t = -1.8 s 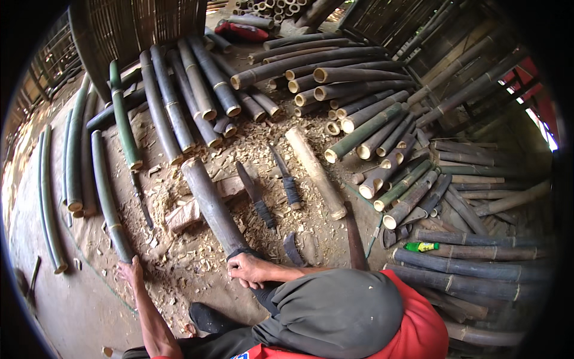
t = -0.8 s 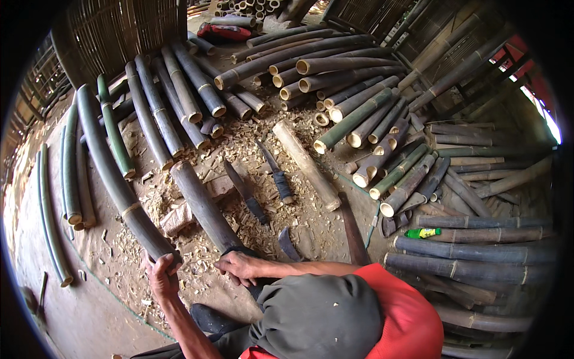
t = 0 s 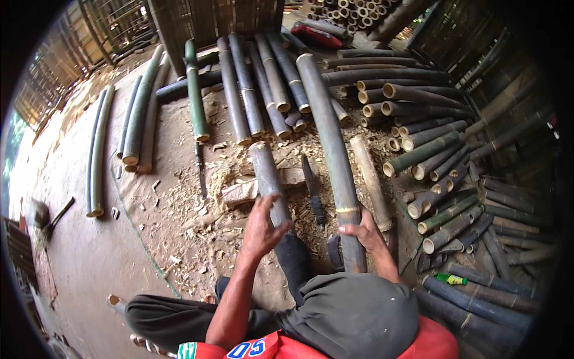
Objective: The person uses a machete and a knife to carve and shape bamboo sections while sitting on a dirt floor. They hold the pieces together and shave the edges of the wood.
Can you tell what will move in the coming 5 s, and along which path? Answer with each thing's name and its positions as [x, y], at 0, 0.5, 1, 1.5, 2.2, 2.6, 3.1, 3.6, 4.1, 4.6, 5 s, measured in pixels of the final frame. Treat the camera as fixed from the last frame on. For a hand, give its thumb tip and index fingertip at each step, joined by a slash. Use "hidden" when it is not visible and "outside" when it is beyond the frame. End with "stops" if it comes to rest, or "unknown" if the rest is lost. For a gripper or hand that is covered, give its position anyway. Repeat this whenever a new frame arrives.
grey-green bamboo pole: [335, 157] [260, 203] [208, 195] [211, 213] [219, 217] [222, 215] [221, 214] [210, 211] [205, 217] [204, 221] [202, 223]
left hand: [290, 224]/[279, 194] [248, 214]/[239, 200] [226, 211]/[212, 199] [221, 215]/[208, 212] [234, 217]/[222, 211] [233, 218]/[221, 211] [230, 221]/[220, 211] [222, 221]/[208, 211] [215, 220]/[204, 215] [213, 223]/[202, 217] [210, 224]/[201, 219]
right hand: [343, 228]/[342, 208] [350, 203]/[354, 174] [330, 268]/[329, 264] [331, 266]/[331, 264] [334, 264]/[334, 264] [277, 249]/[282, 247] [277, 248]/[282, 246] [276, 247]/[280, 244] [272, 247]/[277, 246] [266, 244]/[273, 244] [265, 247]/[273, 246]

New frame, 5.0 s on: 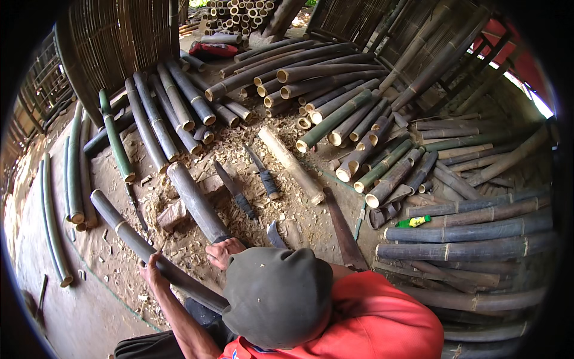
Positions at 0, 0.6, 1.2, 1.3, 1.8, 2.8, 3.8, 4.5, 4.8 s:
grey-green bamboo pole: [151, 256] [149, 252] [149, 248] [148, 247] [151, 253] [133, 248] [133, 248] [133, 248] [144, 244]
short bamboo section with carved holes: hidden hidden hidden hidden hidden outside [162, 296] [150, 269] [153, 275]
left hand: [156, 253]/[149, 253] [157, 251]/[155, 251] [160, 252]/[150, 246] [160, 253]/[149, 246] [163, 255]/[143, 249] [148, 355]/outside [186, 323]/[165, 318] [168, 299]/[152, 296] [172, 300]/[150, 300]
right hand: [209, 257]/[215, 254] [210, 257]/[216, 254] [211, 257]/[216, 254] [211, 257]/[216, 254] [213, 260]/[217, 256] [226, 246]/[226, 244] [224, 248]/[226, 245] [192, 258]/[191, 241] [184, 267]/[184, 241]

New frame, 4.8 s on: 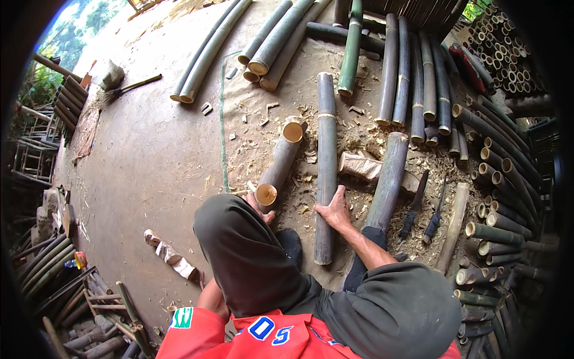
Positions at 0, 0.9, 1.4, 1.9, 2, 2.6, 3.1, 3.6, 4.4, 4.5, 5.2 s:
grey-green bamboo pole: [326, 166] [328, 181] [329, 175] [334, 182] [328, 185] [401, 99] [314, 62] [290, 58] [338, 73] [329, 59] [357, 78]
short bamboo section with carved holes: [275, 175] [264, 168] [247, 183] [262, 177] [264, 170] [267, 179] [257, 181] [258, 181] [261, 179] [263, 179] [269, 171]
left hand: [271, 211]/[253, 191] [257, 199]/[257, 191] [245, 203]/[253, 193] [255, 207]/[241, 197] [251, 208]/[242, 199] [263, 222]/[253, 205] [259, 213]/[252, 198] [251, 217]/[247, 201] [261, 224]/[250, 206] [257, 224]/[250, 207] [262, 214]/[248, 196]
right hand: [317, 205]/[339, 188] [337, 203]/[331, 199] [339, 211]/[333, 200] [333, 215]/[332, 201] [331, 215]/[330, 201] [342, 142]/[345, 123] [293, 113]/[300, 94] [277, 133]/[281, 109] [318, 106]/[328, 88] [338, 84]/[344, 71] [307, 182]/[319, 156]

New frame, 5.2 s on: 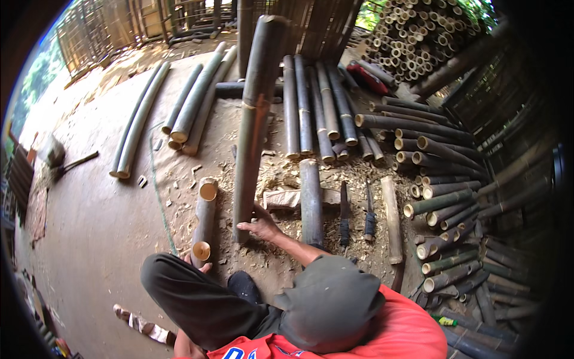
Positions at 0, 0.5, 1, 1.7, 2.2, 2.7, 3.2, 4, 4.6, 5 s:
grey-green bamboo pole: [253, 126] [277, 148] [307, 150] [439, 229] [435, 217] [438, 231] stops
purple-brown bamboo pole: [291, 106] [291, 106] [291, 106] [291, 106] [291, 106] [291, 106] [287, 95] [281, 104] [235, 99] [211, 105]
left hand: [209, 266]/[192, 254] [207, 270]/[188, 258] [200, 270]/[184, 254] [196, 264]/[181, 250] [201, 268]/[181, 253] [208, 289]/[184, 274] [215, 280]/[191, 268] [205, 271]/[185, 262] [205, 286]/[196, 274] [204, 272]/[194, 261]
right hand: [237, 226]/[242, 201] [264, 193]/[274, 187] [296, 190]/[297, 184] [417, 228]/[422, 241] [419, 218]/[425, 230] [411, 179]/[417, 179] [285, 146]/[300, 138] [293, 150]/[287, 148] [225, 141]/[231, 122] [205, 155]/[209, 128]

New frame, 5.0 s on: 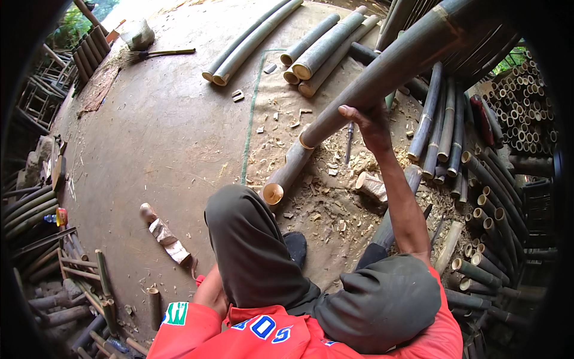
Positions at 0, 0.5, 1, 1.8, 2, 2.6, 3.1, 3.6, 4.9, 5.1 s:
short bamboo section with carved holes: [285, 175] [285, 175] [290, 174] [290, 174] [284, 176] [291, 170] [300, 174] [299, 172] [292, 169] [292, 169]
purple-brown bamboo pole: [390, 70] [373, 68] [424, 81] [377, 164] [383, 150] [396, 153] [404, 162] [397, 154] [266, 152] [262, 157]
left hand: [269, 220]/[261, 203] [259, 221]/[256, 203] [264, 222]/[259, 208] [273, 219]/[262, 200] [277, 220]/[264, 207] [272, 220]/[257, 205] [308, 207]/[298, 186] [327, 195]/[315, 176] [246, 189]/[238, 181] [248, 189]/[237, 181]
right hand: [341, 109]/[356, 85] [321, 123]/[335, 95] [359, 114]/[366, 101] [364, 169]/[387, 164] [370, 170]/[384, 151] [365, 211]/[381, 194] [360, 238]/[378, 221] [362, 204]/[394, 187] [372, 249]/[376, 237] [378, 249]/[381, 239]

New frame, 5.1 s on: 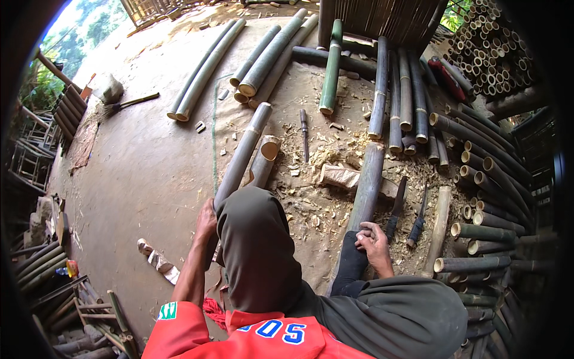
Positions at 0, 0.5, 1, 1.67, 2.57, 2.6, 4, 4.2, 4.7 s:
short bamboo section with carved holes: [258, 178] [258, 178] [258, 178] [258, 178] [265, 95] [266, 96] [272, 109] stops
purple-brown bamboo pole: [233, 175] [277, 98] [297, 81] [296, 90] stops
dark notched bamboo section: hidden hidden hidden hidden [479, 316] [479, 316] [497, 295] [493, 296] [485, 296]
left hand: [227, 206]/[218, 202] [285, 113]/[270, 108] [283, 116]/[270, 99] [241, 239]/[224, 225] [267, 100]/[254, 87] [268, 100]/[254, 85] [322, 195]/[319, 190] [330, 203]/[330, 201] [328, 200]/[328, 199]
right hand: [360, 236]/[362, 226] [359, 244]/[364, 234] [371, 261]/[376, 253] [373, 264]/[378, 252] [442, 264]/[444, 264] [447, 269]/[449, 270] [504, 310]/[495, 320] [505, 311]/[497, 318] [503, 308]/[495, 313]

